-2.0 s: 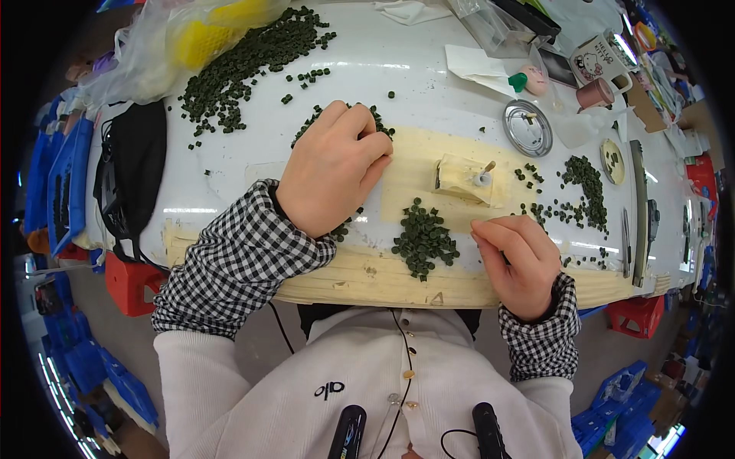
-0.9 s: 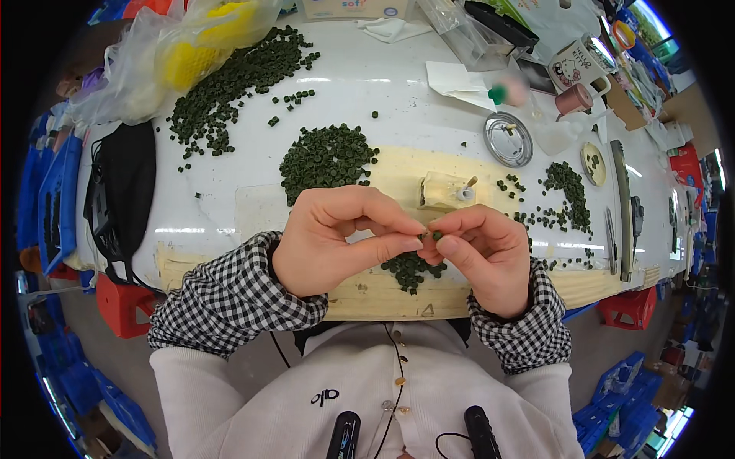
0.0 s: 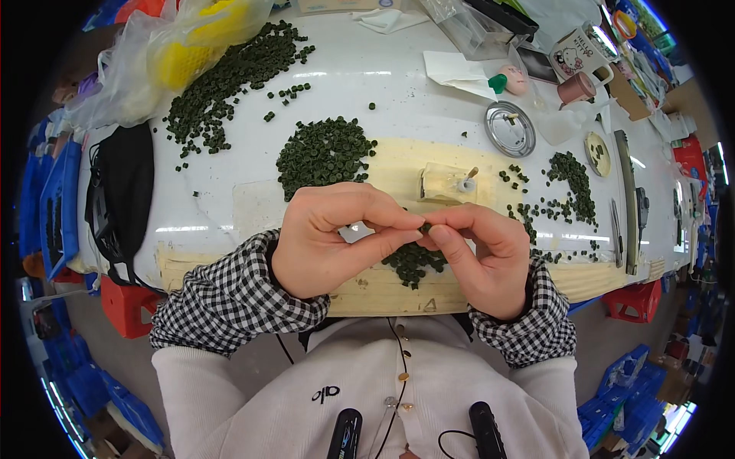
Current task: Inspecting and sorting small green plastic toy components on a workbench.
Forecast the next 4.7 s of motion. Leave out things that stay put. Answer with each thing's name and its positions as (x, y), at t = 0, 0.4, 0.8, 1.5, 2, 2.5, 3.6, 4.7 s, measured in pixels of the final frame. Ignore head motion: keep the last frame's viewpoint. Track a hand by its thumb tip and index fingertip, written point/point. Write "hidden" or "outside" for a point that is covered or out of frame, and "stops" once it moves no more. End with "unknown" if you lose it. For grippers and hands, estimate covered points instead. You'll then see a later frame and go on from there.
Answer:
small wooden applicator stick: (472, 173) (472, 173) (472, 173) (472, 173) (472, 173) (472, 173) (469, 168) (451, 220)
small green plastic toy component: (421, 228) (421, 231) (423, 236) (420, 228) (419, 230) (421, 230) (412, 216) (418, 230)
small green plastic toy component: (427, 227) (425, 229) (427, 235) (424, 228) (423, 230) (424, 230) (413, 216) (420, 230)
left hand: (396, 242)/(410, 226) (400, 244)/(413, 229) (403, 245)/(414, 230) (401, 239)/(408, 221) (402, 240)/(410, 226) (401, 241)/(409, 226) (395, 227)/(403, 207) (399, 234)/(408, 222)
right hand: (436, 233)/(424, 220) (432, 234)/(424, 224) (437, 233)/(428, 226) (433, 239)/(431, 220) (433, 239)/(430, 224) (432, 240)/(432, 220) (476, 178)/(484, 166) (459, 218)/(460, 202)

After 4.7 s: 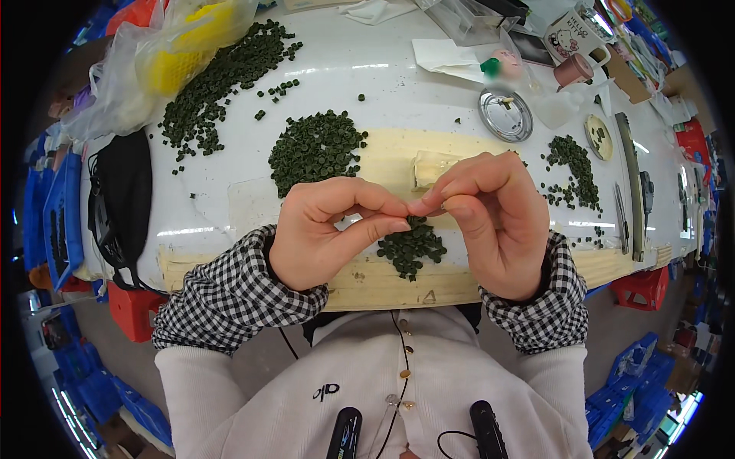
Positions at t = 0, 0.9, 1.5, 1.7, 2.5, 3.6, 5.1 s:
small wooden applicator stick: (442, 208) (466, 160) stops
small green plastic toy component: (411, 220) (401, 205) (402, 207) (403, 208) hidden hidden hidden
small green plastic toy component: (413, 220) (403, 205) (404, 207) (406, 208) hidden hidden hidden
small green plastic toy component: hidden hidden hidden hidden hidden (427, 211) (412, 220)
left hand: (392, 225)/(401, 212) (380, 212)/(388, 200) (379, 215)/(394, 202) (382, 217)/(393, 204) (347, 170)/(349, 159) (381, 221)/(392, 200) (395, 221)/(402, 213)
right hand: (450, 205)/(451, 189) (446, 228)/(439, 194) (423, 239)/(410, 204) (425, 240)/(411, 205) (485, 228)/(492, 221) (434, 226)/(423, 203) (426, 234)/(410, 210)

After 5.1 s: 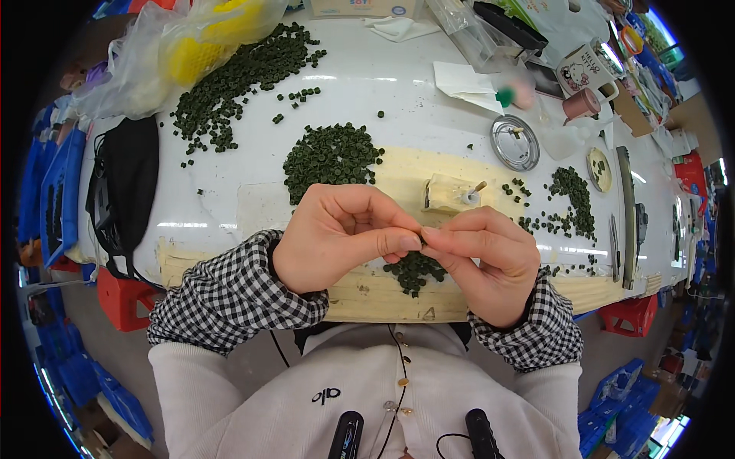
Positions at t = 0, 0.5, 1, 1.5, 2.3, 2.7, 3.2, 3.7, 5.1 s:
small green plastic toy component: (419, 239) (418, 223) (411, 216) (411, 216) (410, 210) (410, 209) (409, 215) (417, 226) (412, 220)
small green plastic toy component: (423, 239) (422, 223) (414, 216) (413, 215) (413, 210) (413, 209) (411, 215) (422, 228) (414, 220)
left hand: (407, 239)/(414, 232) (399, 235)/(409, 217) (388, 223)/(400, 207) (391, 223)/(402, 209) (388, 223)/(400, 208) (387, 223)/(397, 206) (387, 224)/(399, 213) (400, 234)/(409, 218) (390, 228)/(399, 216)
right hand: (435, 254)/(423, 230) (433, 246)/(428, 221) (428, 247)/(417, 217) (429, 243)/(416, 215) (432, 243)/(418, 211) (434, 240)/(419, 211) (432, 245)/(415, 216) (433, 239)/(432, 217) (478, 191)/(486, 180)

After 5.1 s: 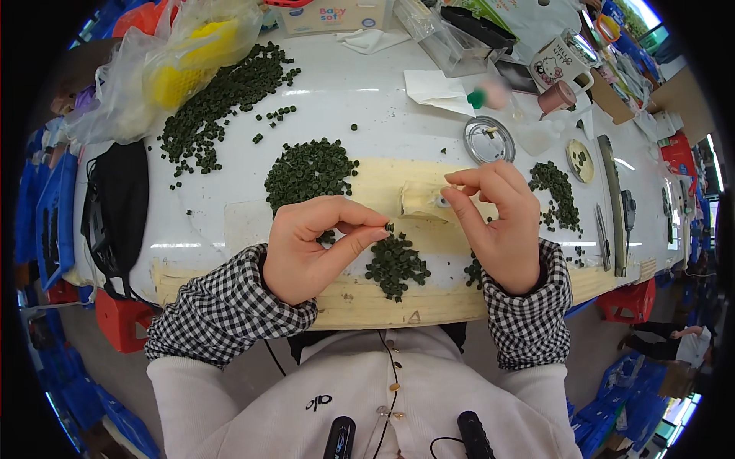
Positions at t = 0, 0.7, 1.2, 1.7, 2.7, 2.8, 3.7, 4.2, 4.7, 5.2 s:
small wooden applicator stick: (448, 186) (425, 226) (424, 226) (445, 190) stops
left hand: (368, 236)/(376, 225) (379, 243)/(387, 231) (375, 243)/(385, 233) (371, 239)/(381, 225) (367, 236)/(375, 224) (367, 237)/(375, 225) (363, 233)/(374, 221) (368, 244)/(375, 233) (377, 247)/(383, 234) (374, 257)/(392, 248)
right hand: (453, 194)/(460, 183) (427, 224)/(427, 214) (426, 221)/(431, 216) (454, 192)/(463, 184) (404, 253)/(386, 218) (406, 252)/(387, 218) (410, 257)/(388, 221) (404, 268)/(387, 237) (434, 241)/(421, 213) (442, 238)/(430, 209)

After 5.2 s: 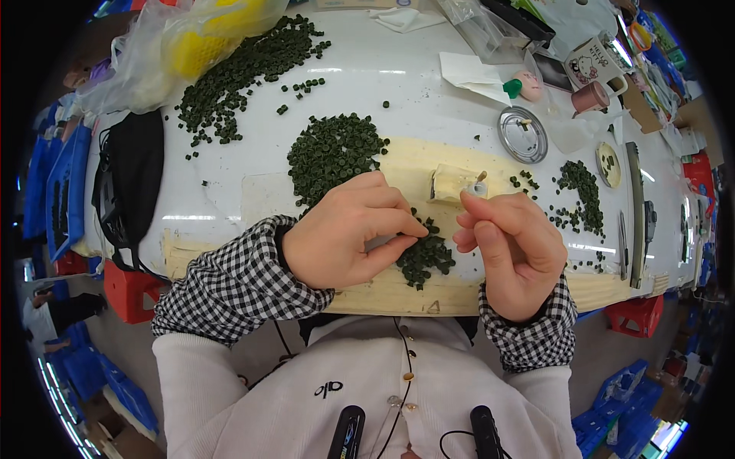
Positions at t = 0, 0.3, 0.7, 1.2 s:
left hand: (398, 241)/(418, 233) (393, 208)/(409, 198) (312, 271)/(310, 228) (351, 248)/(311, 136)
right hand: (474, 227)/(464, 195) (470, 253)/(470, 238) (497, 267)/(497, 258) (485, 264)/(482, 256)

